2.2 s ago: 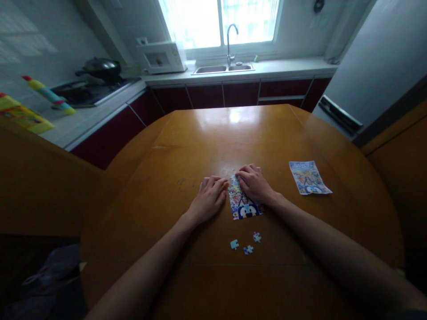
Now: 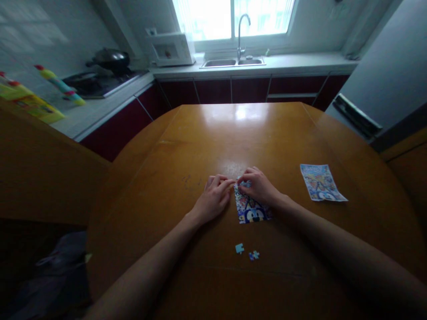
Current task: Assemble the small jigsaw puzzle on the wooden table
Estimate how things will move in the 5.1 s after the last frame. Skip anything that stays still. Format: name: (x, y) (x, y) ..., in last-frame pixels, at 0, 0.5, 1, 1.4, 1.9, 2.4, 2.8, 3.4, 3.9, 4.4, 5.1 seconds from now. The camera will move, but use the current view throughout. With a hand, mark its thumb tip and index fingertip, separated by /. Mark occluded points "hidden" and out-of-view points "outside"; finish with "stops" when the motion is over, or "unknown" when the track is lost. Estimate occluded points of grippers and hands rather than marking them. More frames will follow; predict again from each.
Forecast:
blue patterned jigsaw piece: (254, 255) (254, 255) (254, 255) (254, 255) (254, 255) (254, 255) (254, 255) (248, 212) (236, 182) (237, 181) hidden
right hand: (240, 186)/(237, 185) (243, 187)/(236, 189) (243, 188)/(234, 190) (247, 184)/(236, 184) (245, 186)/(238, 188) (247, 211)/(241, 211) (258, 256)/(257, 254) (250, 213)/(249, 215) (239, 183)/(237, 183) (241, 183)/(236, 185) (249, 174)/(240, 175)

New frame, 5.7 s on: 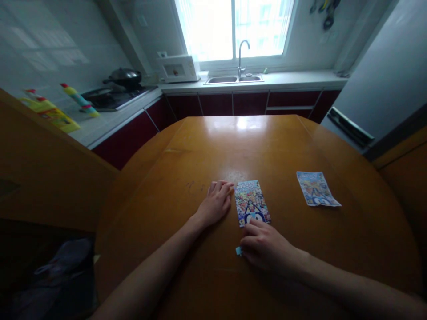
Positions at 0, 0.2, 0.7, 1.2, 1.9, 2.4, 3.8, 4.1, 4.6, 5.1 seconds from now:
small cartoon jigsaw puzzle: (252, 203) (252, 203) (252, 203) (252, 203) (252, 203) (252, 203) (252, 203) (252, 203) (256, 200) (308, 190)
puzzle reference picture sheet: (316, 189) (316, 189) (316, 189) (316, 189) (316, 189) (316, 189) (316, 189) (316, 189) (318, 187) (351, 189)
light teal jigsaw piece: (238, 251) (238, 250) (236, 184) (237, 184) (238, 183) hidden hidden hidden hidden hidden
left hand: (227, 196)/(235, 187) (227, 196)/(234, 187) (228, 197)/(234, 187) (229, 196)/(236, 185) (229, 197)/(237, 185) (228, 197)/(237, 184) (227, 193)/(232, 182) (237, 200)/(240, 185) (252, 215)/(254, 196) (306, 204)/(305, 188)
right hand: (245, 251)/(246, 254) (245, 251)/(247, 255) (240, 184)/(239, 183) (240, 184)/(235, 186) (242, 183)/(238, 184) (243, 185)/(236, 188) (250, 179)/(238, 180) (277, 177)/(267, 174) (301, 200)/(296, 189) (335, 198)/(331, 187)

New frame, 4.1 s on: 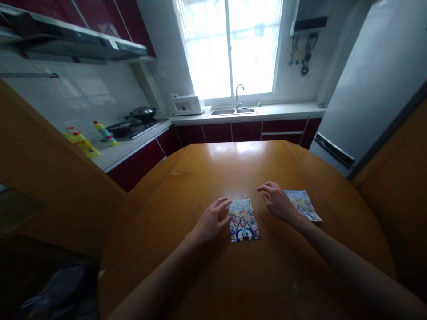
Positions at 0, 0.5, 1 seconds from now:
small cartoon jigsaw puzzle: (243, 220) (246, 217) (292, 207)
puzzle reference picture sheet: (302, 205) (302, 205) (333, 207)
left hand: (231, 217)/(233, 203) (245, 232)/(247, 214) (294, 221)/(292, 206)
right hand: (265, 195)/(257, 193) (289, 217)/(286, 207) (320, 216)/(317, 206)

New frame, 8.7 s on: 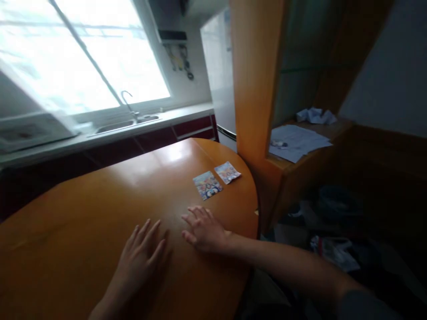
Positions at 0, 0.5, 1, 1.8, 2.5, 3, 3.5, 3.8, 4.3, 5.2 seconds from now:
small cartoon jigsaw puzzle: (207, 185) (207, 185) (207, 185) (173, 216) (136, 264) (127, 266) (124, 259) (125, 259) (125, 261) (126, 257)
puzzle reference picture sheet: (228, 172) (228, 172) (228, 172) (200, 190) (171, 205) stops
left hand: (160, 241)/(160, 225) (153, 248)/(148, 232) (154, 234)/(154, 220) (183, 224)/(179, 207) (132, 256)/(128, 243) (114, 247)/(121, 244) (107, 245)/(116, 239) (104, 246)/(116, 235) (105, 255)/(117, 245) (132, 282)/(132, 240)
right hand: (182, 234)/(182, 217) (162, 233)/(162, 219) (178, 207)/(174, 197) (203, 197)/(200, 193) (138, 248)/(134, 236) (121, 242)/(121, 244) (125, 234)/(121, 238) (126, 231)/(120, 234) (120, 268)/(114, 248) (137, 275)/(133, 246)

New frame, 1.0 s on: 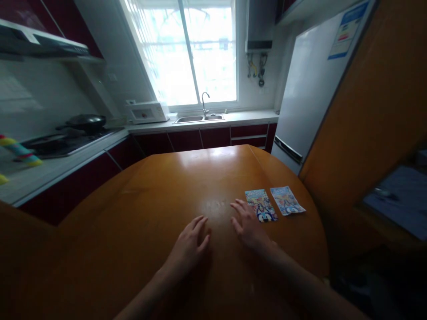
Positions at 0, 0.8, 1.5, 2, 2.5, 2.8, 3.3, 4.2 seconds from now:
small cartoon jigsaw puzzle: (261, 205) (224, 223) (186, 251) (181, 252) (180, 244) stops
puzzle reference picture sheet: (287, 201) (254, 206) (226, 212) stops
left hand: (206, 233)/(207, 219) (232, 237)/(230, 215) (184, 243)/(183, 227) (177, 229)/(180, 228) (173, 224)/(178, 221) (170, 223)/(179, 217) (168, 230)/(177, 226) (182, 270)/(188, 229)
right hand: (233, 218)/(230, 205) (254, 215)/(250, 208) (190, 238)/(189, 224) (181, 226)/(180, 227) (185, 220)/(181, 222) (186, 217)/(181, 218) (176, 251)/(176, 228) (186, 266)/(188, 235)

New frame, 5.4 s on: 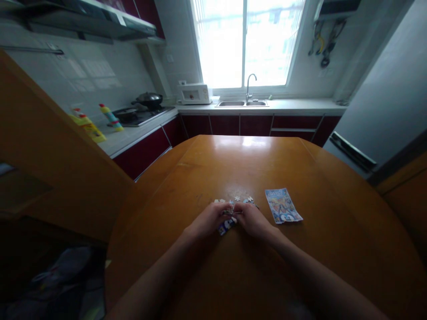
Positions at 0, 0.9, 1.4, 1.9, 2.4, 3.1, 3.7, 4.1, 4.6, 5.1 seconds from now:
left hand: (233, 217)/(235, 216) (226, 227)/(233, 216) (223, 205)/(228, 203) (229, 209)/(233, 202) (233, 204)/(231, 206) (233, 206)/(233, 200) (234, 210)/(236, 203) (222, 219)/(227, 202) (221, 202)/(224, 202) (232, 218)/(236, 205)
right hand: (235, 215)/(233, 219) (228, 227)/(228, 212) (236, 212)/(233, 214) (236, 203)/(240, 209) (235, 201)/(237, 206) (236, 204)/(231, 198) (237, 199)/(236, 198) (239, 212)/(239, 196) (243, 202)/(238, 203) (239, 208)/(232, 209)

